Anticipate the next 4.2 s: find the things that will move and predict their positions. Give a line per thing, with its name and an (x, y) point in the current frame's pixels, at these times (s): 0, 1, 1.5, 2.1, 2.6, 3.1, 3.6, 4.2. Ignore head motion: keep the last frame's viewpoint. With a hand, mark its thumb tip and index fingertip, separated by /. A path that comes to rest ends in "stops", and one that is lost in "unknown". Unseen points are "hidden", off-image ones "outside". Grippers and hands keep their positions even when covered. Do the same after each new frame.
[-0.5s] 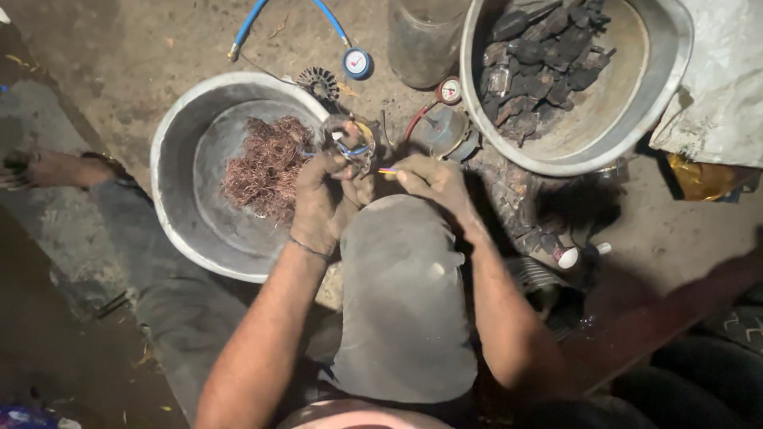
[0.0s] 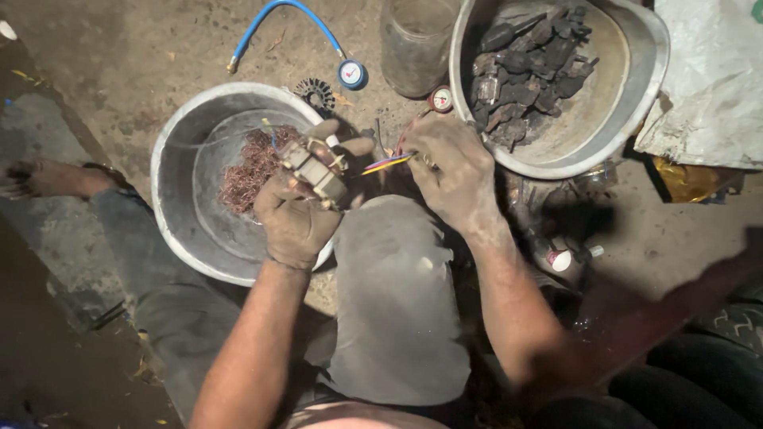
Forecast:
small electric motor with colored wires: (314, 170) (201, 261) (146, 303) (247, 280) (238, 299) (203, 319) (138, 377) (175, 318)
red-handled pliers: hidden hidden (385, 199) hidden hidden hidden (290, 312) (284, 301)
left hand: (290, 178)/(333, 124) (178, 262)/(225, 228) (136, 280)/(159, 273) (236, 264)/(225, 231) (237, 295)/(228, 262) (205, 306)/(187, 276) (86, 419)/(128, 317) (166, 304)/(146, 278)
right hand: (414, 156)/(414, 141) (411, 236)/(410, 227) (422, 235)/(427, 225) (407, 237)/(412, 236) (475, 217)/(476, 213) (554, 167)/(551, 148) (317, 334)/(311, 318) (316, 324)/(306, 311)

